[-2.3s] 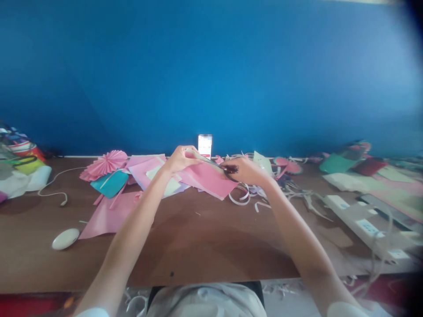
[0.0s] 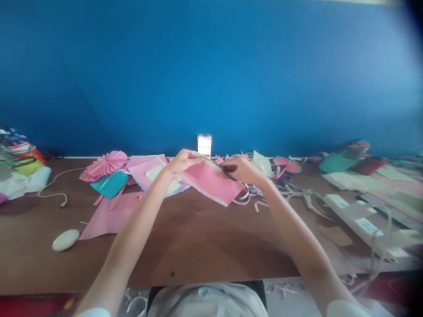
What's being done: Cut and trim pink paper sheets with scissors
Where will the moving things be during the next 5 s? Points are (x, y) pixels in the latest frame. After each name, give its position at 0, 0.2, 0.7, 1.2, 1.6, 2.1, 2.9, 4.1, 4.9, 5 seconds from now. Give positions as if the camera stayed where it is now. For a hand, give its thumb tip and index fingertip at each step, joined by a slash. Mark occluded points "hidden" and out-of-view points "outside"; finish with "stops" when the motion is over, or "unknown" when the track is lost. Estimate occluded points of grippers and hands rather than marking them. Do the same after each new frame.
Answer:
pink paper sheet with pale edge strips: (211, 181) (212, 183) (212, 182) (212, 187) (207, 190) (191, 197) hidden (207, 178) (221, 178) (221, 178)
dark-handled scissors: (221, 167) (220, 167) (220, 167) (219, 167) (219, 166) (224, 166) (224, 167) (220, 163) (229, 160) (230, 160)
left hand: (205, 161)/(207, 160) (204, 160)/(205, 160) (205, 157)/(204, 160) (206, 160)/(204, 163) (207, 161)/(205, 163) (206, 168)/(204, 169) unknown
right hand: (224, 172)/(219, 170) (223, 172)/(218, 169) (223, 171)/(219, 169) (219, 173)/(217, 169) (219, 171)/(218, 169) (234, 170)/(222, 167) (234, 171)/(223, 168) (218, 176)/(216, 165) (232, 172)/(228, 163) (232, 172)/(228, 163)

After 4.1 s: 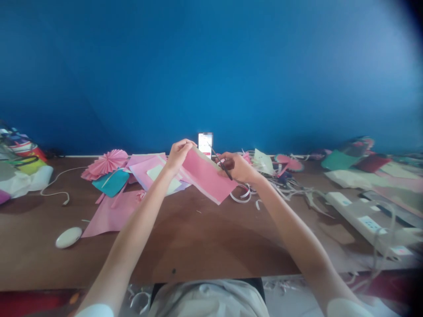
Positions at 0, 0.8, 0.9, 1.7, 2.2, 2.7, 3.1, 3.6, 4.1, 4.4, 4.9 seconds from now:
pink paper sheet with pale edge strips: (208, 176) (222, 177) (222, 177) (222, 177) (222, 178) (222, 180) (222, 182) (221, 181) (218, 178) (214, 179) (209, 175)
dark-handled scissors: (221, 161) (230, 158) (231, 158) (231, 159) (231, 159) (230, 160) (228, 162) (229, 161) (238, 152) (231, 156) (238, 146)
left hand: (192, 144)/(196, 149) (203, 163)/(204, 156) (203, 164)/(205, 157) (204, 166)/(208, 165) (203, 166)/(209, 163) (204, 168)/(209, 162) (211, 173)/(211, 175) (208, 172)/(213, 173) (208, 166)/(208, 169) (214, 168)/(212, 171) (209, 162)/(208, 162)
right hand: (219, 174)/(217, 163) (233, 170)/(229, 162) (233, 170)/(229, 161) (231, 170)/(227, 159) (232, 171)/(228, 160) (231, 172)/(226, 160) (229, 173)/(223, 162) (230, 172)/(224, 160) (232, 164)/(231, 152) (226, 166)/(225, 154) (235, 153)/(235, 146)

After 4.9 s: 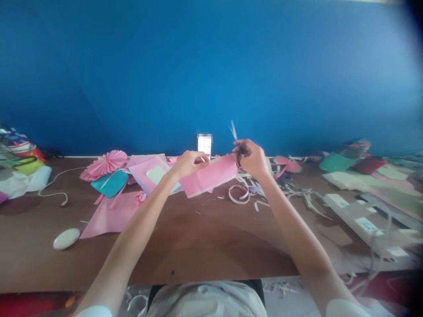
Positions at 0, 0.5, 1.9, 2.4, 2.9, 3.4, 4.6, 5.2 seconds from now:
pink paper sheet with pale edge strips: (209, 176) (222, 153) (214, 179) (215, 185) (210, 178) (208, 160) (196, 147) (199, 149)
dark-handled scissors: (238, 148) (230, 156) (228, 162) (222, 164) (230, 159) (236, 151) (230, 158) (226, 161)
left hand: (209, 163)/(208, 164) (220, 163)/(220, 162) (202, 158)/(203, 157) (206, 166)/(203, 163) (197, 159)/(197, 158) (179, 143)/(196, 148) (197, 148)/(198, 145) (199, 152)/(197, 147)
right hand: (234, 155)/(235, 148) (218, 161)/(221, 156) (226, 170)/(223, 156) (224, 172)/(218, 159) (227, 169)/(223, 155) (229, 160)/(228, 154) (228, 166)/(227, 159) (224, 167)/(223, 161)

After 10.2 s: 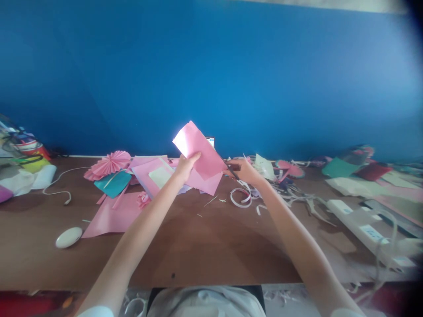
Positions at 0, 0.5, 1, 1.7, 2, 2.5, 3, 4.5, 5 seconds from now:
pink paper sheet with pale edge strips: (199, 151) (198, 151) (202, 153) (203, 153) (203, 154) (206, 155) (207, 156) (212, 162) (210, 160)
dark-handled scissors: (227, 166) (226, 165) (226, 164) (225, 164) (225, 164) (225, 163) (225, 164) (226, 162) (229, 157)
left hand: (200, 154)/(195, 148) (200, 154)/(195, 149) (203, 156)/(196, 150) (205, 157)/(199, 149) (205, 157)/(200, 148) (206, 159)/(199, 149) (207, 158)/(203, 150) (213, 165)/(211, 157) (210, 164)/(208, 157)
right hand: (224, 172)/(223, 168) (223, 173)/(222, 169) (223, 171)/(222, 166) (220, 171)/(220, 166) (219, 170)/(220, 166) (219, 169)/(219, 164) (219, 168)/(219, 163) (220, 166)/(219, 163) (223, 163)/(224, 159)

